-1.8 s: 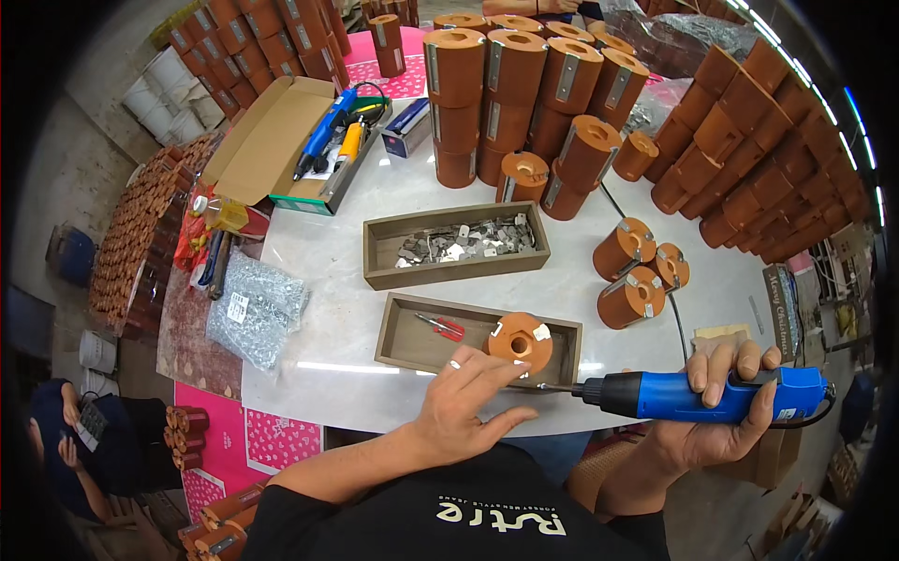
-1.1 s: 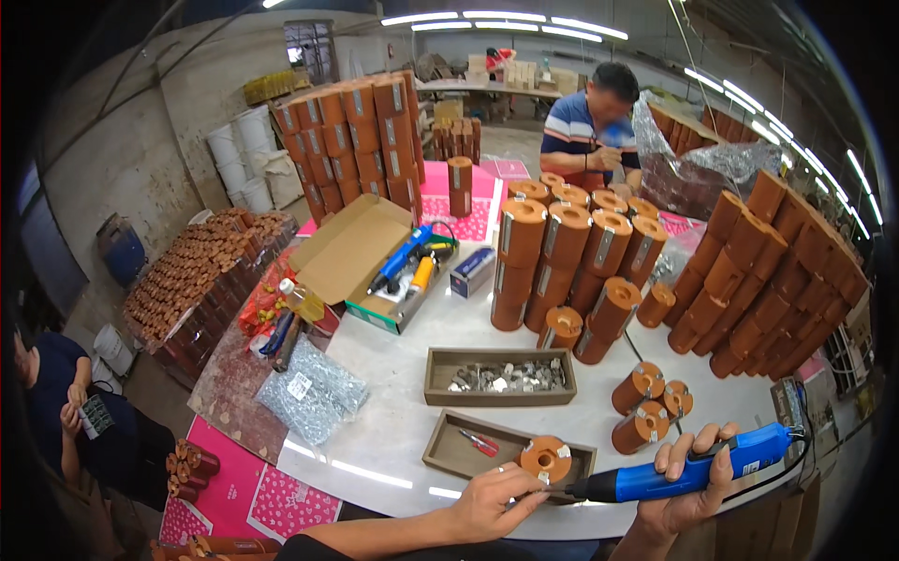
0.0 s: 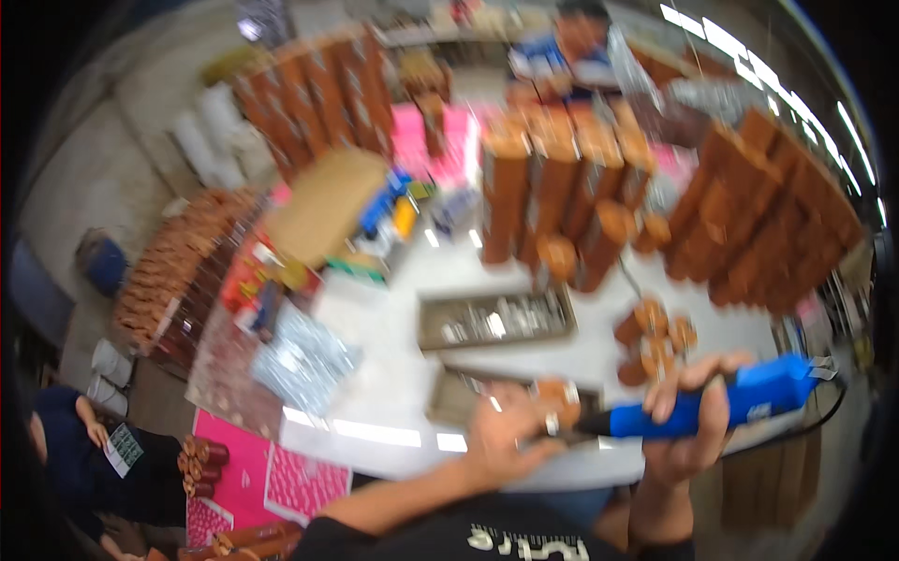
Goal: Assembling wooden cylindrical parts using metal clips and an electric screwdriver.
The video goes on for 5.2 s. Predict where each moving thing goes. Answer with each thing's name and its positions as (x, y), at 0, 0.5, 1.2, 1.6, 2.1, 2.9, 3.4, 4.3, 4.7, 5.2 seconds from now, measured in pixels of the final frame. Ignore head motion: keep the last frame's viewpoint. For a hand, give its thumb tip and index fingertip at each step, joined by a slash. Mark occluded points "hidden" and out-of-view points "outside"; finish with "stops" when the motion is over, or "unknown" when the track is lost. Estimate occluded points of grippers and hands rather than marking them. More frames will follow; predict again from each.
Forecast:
blue electric screwdriver: (702, 404) (676, 410) (666, 406) (662, 398) (633, 386) (617, 382) (622, 382) (655, 415) (618, 427) (605, 450)
left hand: (558, 439)/(560, 407) (546, 447)/(545, 427) (548, 439)/(549, 425) (547, 438)/(549, 424) (547, 436)/(548, 423) (549, 439)/(549, 424) (544, 437)/(546, 423) (542, 445)/(546, 391) (524, 437)/(553, 411) (560, 449)/(552, 416)
right hand: (717, 393)/(729, 353) (698, 400)/(714, 352) (678, 397)/(699, 350) (661, 389)/(687, 343) (578, 391)/(599, 343) (574, 391)/(599, 343) (564, 398)/(593, 350) (629, 416)/(642, 389) (594, 431)/(597, 407) (583, 451)/(589, 432)

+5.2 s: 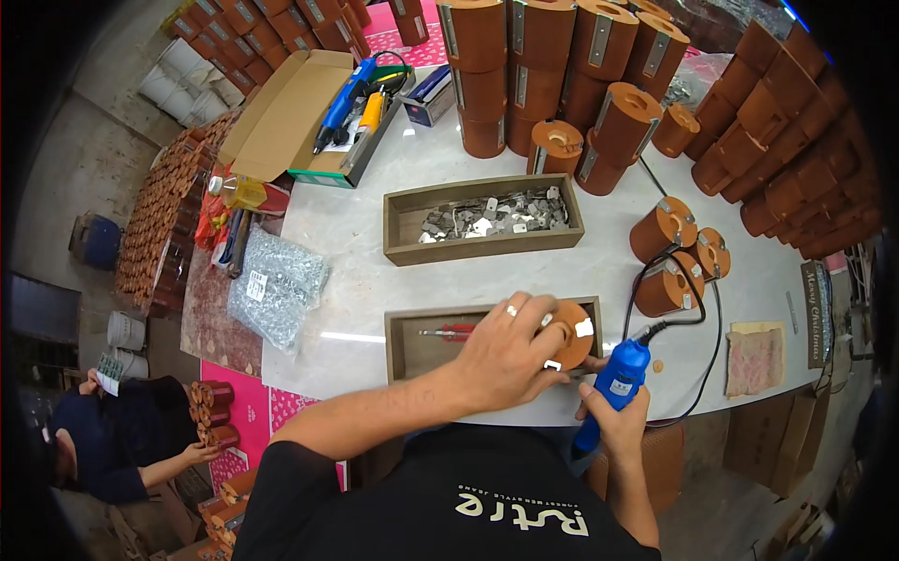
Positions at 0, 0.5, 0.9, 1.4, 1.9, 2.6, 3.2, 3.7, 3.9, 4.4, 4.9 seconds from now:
blue electric screwdriver: (612, 390) (610, 402) (696, 407) (711, 381) (695, 385) (696, 378) (698, 365) (692, 361) (695, 365) stops
left hand: (557, 384)/(548, 344) (584, 369)/(571, 336) (370, 211)/(362, 203) (319, 301)/(306, 301) (323, 298)/(320, 298) (294, 271)/(284, 273) (287, 275)/(284, 279) (305, 278)/(297, 272) (289, 273)/(287, 273) (259, 283)/(266, 285) (261, 273)/(262, 286)
right hand: (586, 387)/(595, 363) (581, 403)/(602, 378) (692, 386)/(714, 368) (718, 356)/(739, 344) (669, 361)/(699, 355) (664, 356)/(694, 348) (673, 341)/(694, 336) (665, 339)/(690, 330) (674, 341)/(700, 331) (681, 345)/(702, 335) (681, 344)/(699, 337)

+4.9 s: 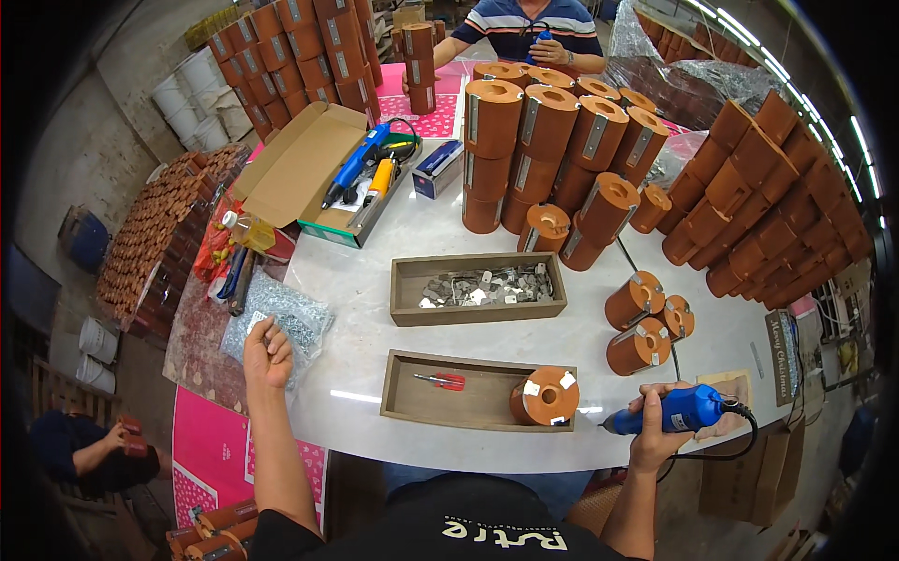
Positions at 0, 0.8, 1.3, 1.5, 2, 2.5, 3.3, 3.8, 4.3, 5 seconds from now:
blue electric screwdriver: (666, 412) (669, 419) (672, 420) (671, 422) (667, 414) (670, 422) (675, 432) (678, 434) (675, 431) (677, 443)
left hand: (263, 315)/(263, 327) (496, 285)/(492, 274) (510, 297)/(502, 282) (511, 291)/(504, 282) (476, 272)/(478, 271) (473, 287)/(462, 279) (459, 278)/(451, 274) (534, 435)/(553, 428) (538, 430)/(558, 417) (512, 426)/(528, 433)
right hand: (651, 393)/(667, 386) (656, 400)/(673, 393) (661, 399)/(674, 394) (660, 401)/(675, 396) (653, 393)/(671, 385) (660, 402)/(680, 393) (666, 413)/(686, 405) (666, 415)/(686, 405) (669, 416)/(687, 405) (738, 441)/(739, 403)

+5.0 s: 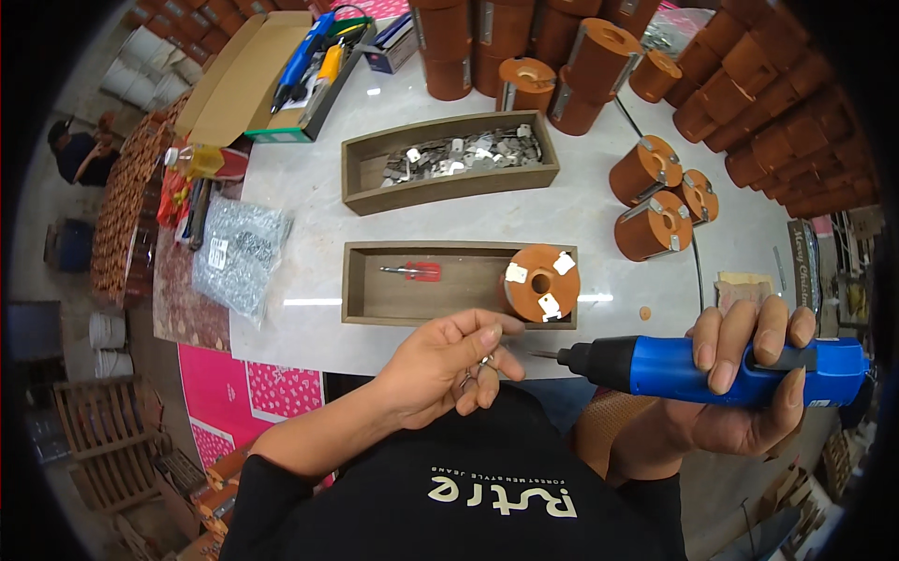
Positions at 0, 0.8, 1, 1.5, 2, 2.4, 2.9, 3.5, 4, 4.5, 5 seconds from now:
blue electric screwdriver: (714, 369) (710, 346) (712, 346) (714, 344) (737, 360) (732, 355) (729, 355) (723, 357) (717, 353) (712, 353) (699, 346)
small metal screw: hidden (517, 344) (522, 347) (551, 348) (570, 314) (563, 306) (556, 307) (546, 308) (539, 307) hidden hidden
left hand: (493, 326)/(515, 333) (504, 333)/(516, 339) (511, 333)/(515, 349) (538, 352)/(542, 338) (555, 326)/(548, 290) (545, 331)/(553, 300) (547, 331)/(550, 297) (547, 329)/(554, 289) stops
right hand: (796, 385)/(800, 326) (796, 349)/(795, 292) (797, 343)/(795, 290) (798, 332)/(793, 289) (815, 371)/(816, 329) (804, 374)/(810, 327) (788, 382)/(805, 312) (764, 395)/(795, 305) (742, 389)/(777, 299) (723, 373)/(753, 278) (649, 345)/(705, 259)

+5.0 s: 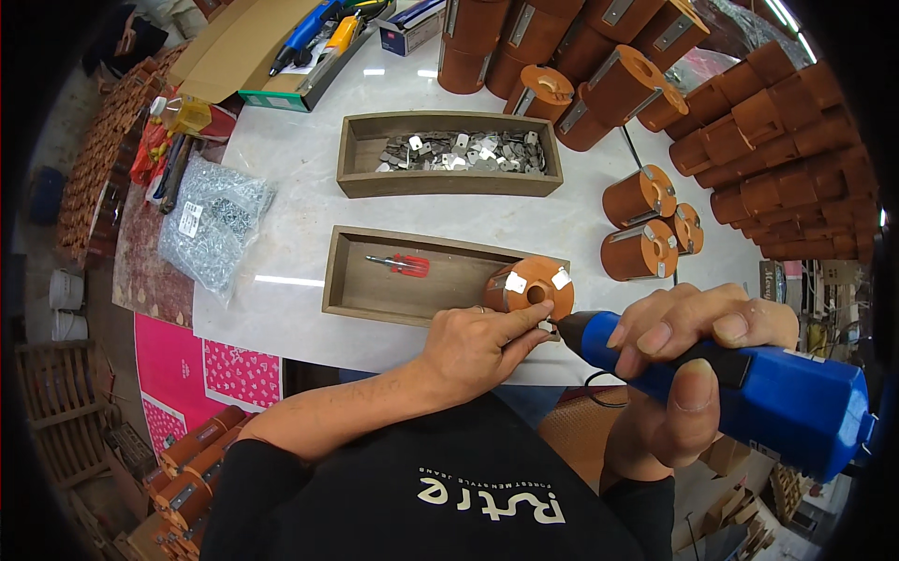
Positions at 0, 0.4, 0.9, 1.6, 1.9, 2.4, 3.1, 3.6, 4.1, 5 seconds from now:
blue electric screwdriver: (723, 379) (713, 371) (714, 358) (747, 387) (765, 403) (674, 365) (653, 363) (619, 320) (614, 327) (557, 360)
orange wooden cylinder with metal strips: (534, 292) (533, 291) (532, 292) (536, 292) (537, 288) (617, 192) (653, 204) stops
orange wooden cylinder with metal strips: (622, 84) (622, 84) (622, 84) (622, 84) (622, 84) (622, 84) (622, 84) (627, 82) (592, 174) (522, 293)
left hand: (540, 338)/(548, 303) (542, 338)/(548, 303) (544, 340)/(542, 305) (527, 338)/(541, 298) (520, 323)/(533, 290) (598, 218)/(608, 190) (625, 215)/(632, 178) (632, 115)/(627, 79) (572, 216)/(588, 171) (480, 315)/(516, 298)
right hand: (688, 376)/(733, 307) (679, 380)/(721, 308) (663, 364)/(713, 282) (678, 426)/(724, 345) (770, 426)/(790, 382) (667, 349)/(670, 337) (638, 348)/(646, 335) (597, 318)/(603, 287) (589, 332)/(595, 295) (540, 390)/(544, 344)

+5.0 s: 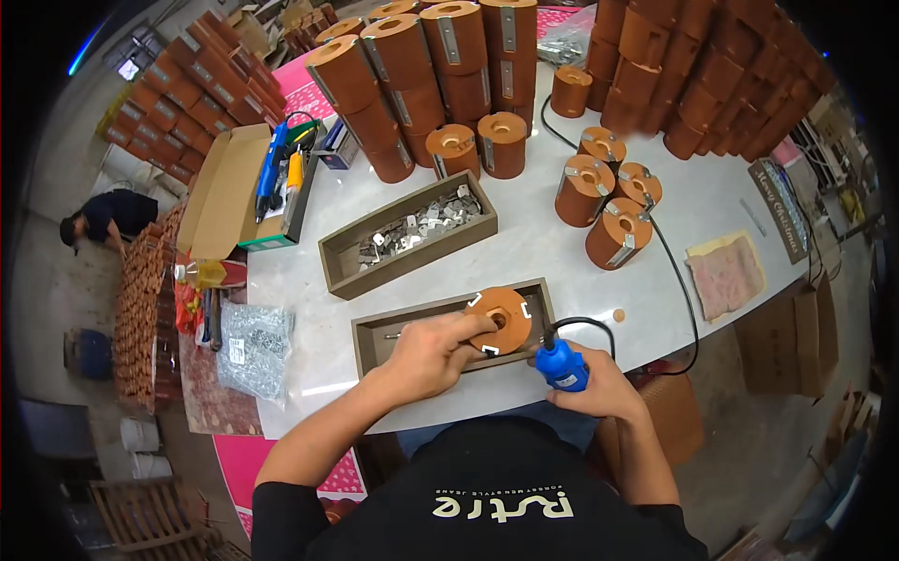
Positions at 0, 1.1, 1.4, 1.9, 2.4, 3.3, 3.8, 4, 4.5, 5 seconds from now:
blue electric screwdriver: (560, 366) (554, 348) (558, 347) (566, 353) (578, 369) (577, 362) (570, 356) (594, 351) (583, 356) (609, 346)
small silver metal clip: hidden hidden hidden hidden (505, 353) (532, 370) (524, 376) (518, 368) (505, 350) (506, 345)
left hand: (469, 352)/(491, 328) (441, 233)/(429, 221) (434, 222)/(426, 220) (486, 304)/(475, 298) (502, 360)/(495, 353) (524, 377)/(527, 372) (506, 391)/(515, 373) (500, 361)/(501, 348) stops
right hand: (554, 397)/(543, 356) (548, 381)/(545, 345) (551, 379)/(546, 347) (556, 383)/(547, 349) (542, 389)/(543, 342) (539, 373)/(551, 351) (535, 368)/(546, 344) (558, 353)/(572, 332) (548, 371)/(552, 335) (573, 353)/(584, 316)

